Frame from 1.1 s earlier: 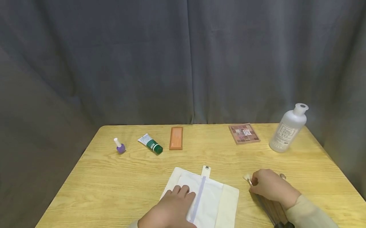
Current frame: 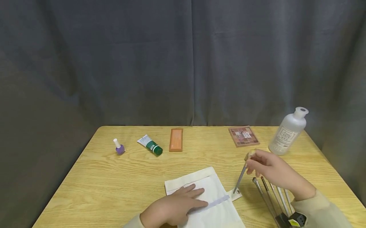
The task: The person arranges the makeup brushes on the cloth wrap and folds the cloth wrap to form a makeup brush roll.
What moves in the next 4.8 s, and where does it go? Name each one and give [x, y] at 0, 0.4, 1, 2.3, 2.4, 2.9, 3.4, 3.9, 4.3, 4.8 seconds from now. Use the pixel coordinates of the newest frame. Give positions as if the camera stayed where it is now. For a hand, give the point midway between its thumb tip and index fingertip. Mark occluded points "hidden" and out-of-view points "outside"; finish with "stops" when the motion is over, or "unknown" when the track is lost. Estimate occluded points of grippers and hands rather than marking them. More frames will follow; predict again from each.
gray fan brush with cream bristles: [242, 174] [229, 159] [206, 160] [183, 178] [182, 181] [182, 190] [182, 199] [183, 207] [183, 208] [183, 210]
left hand: [195, 204] [185, 206] [184, 205] [179, 205] [179, 205] [179, 204] [178, 203] stops
right hand: [244, 160] [229, 144] [205, 144] [183, 159] [183, 160] [182, 169] [179, 177] [182, 186] [182, 190] [182, 191]

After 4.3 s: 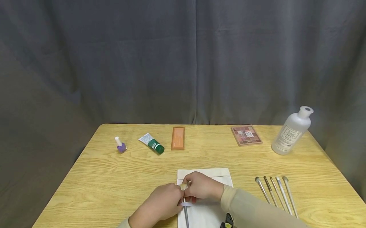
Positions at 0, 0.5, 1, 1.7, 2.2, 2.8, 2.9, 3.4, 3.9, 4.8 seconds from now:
gray fan brush with cream bristles: [185, 208] [185, 209] [186, 205] [186, 219] stops
silver brush with rounded dark bristles: [266, 199] [266, 199] [266, 199] [266, 199] [273, 203] [272, 205] [270, 203] [248, 176] [223, 155] [201, 173]
left hand: [179, 201] [179, 201] [181, 194] [194, 196] [193, 199] [196, 199] stops
right hand: [184, 189] [184, 190] [184, 179] [236, 162] [254, 178] [254, 181] [253, 181] [237, 156] [225, 139] [200, 155]

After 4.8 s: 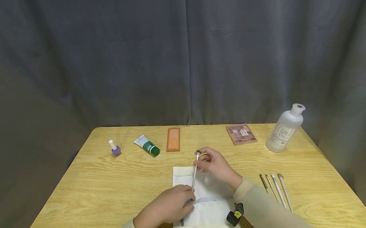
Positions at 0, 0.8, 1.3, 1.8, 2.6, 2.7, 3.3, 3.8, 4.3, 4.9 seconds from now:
silver brush with rounded dark bristles: [195, 174] [192, 183] [192, 194] [193, 202] [194, 206] [194, 206] [196, 208] [193, 184] stops
left hand: [194, 200] [194, 198] [197, 199] [197, 199] [197, 199] [197, 199] [196, 196] [200, 204] [203, 202] [204, 202]
right hand: [196, 156] [190, 159] [190, 168] [190, 175] [192, 181] [192, 182] [191, 182] [201, 179] [230, 172] [263, 175]

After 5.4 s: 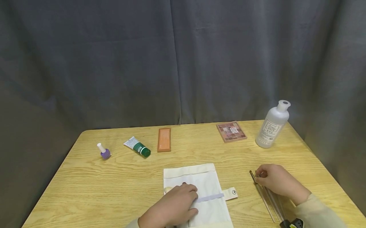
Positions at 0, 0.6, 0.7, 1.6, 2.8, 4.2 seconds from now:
slim brush with dark tip: [262, 196] [249, 178] [245, 177] [221, 160] [197, 176] [198, 199]
right hand: [252, 174] [243, 174] [240, 173] [223, 142] [195, 156] [191, 173]

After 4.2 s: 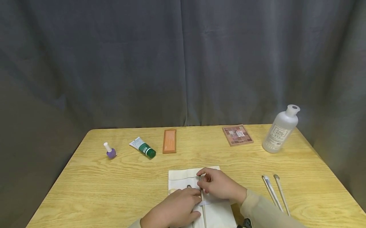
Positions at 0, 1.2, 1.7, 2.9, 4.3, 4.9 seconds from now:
slim brush with dark tip: [203, 202] [204, 210] stops
thin small-tipped brush with gold ferrule: [272, 198] [272, 198] [272, 198] [277, 206] [263, 203] [251, 197]
left hand: [201, 203] [202, 202] [204, 202] [205, 208] stops
right hand: [196, 175] [200, 185] [221, 178] [256, 180] [251, 180] [236, 168]

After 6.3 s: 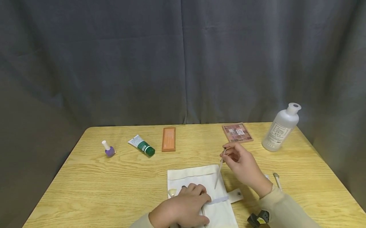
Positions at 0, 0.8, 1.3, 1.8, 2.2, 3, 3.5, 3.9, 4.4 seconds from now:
thin small-tipped brush with gold ferrule: [220, 169] [211, 175] [209, 175] [209, 178] [209, 183] [209, 201] [211, 205] [211, 206] [211, 209]
right hand: [220, 150] [211, 152] [208, 154] [207, 156] [207, 159] [204, 176] [204, 181] [205, 183] [205, 185]

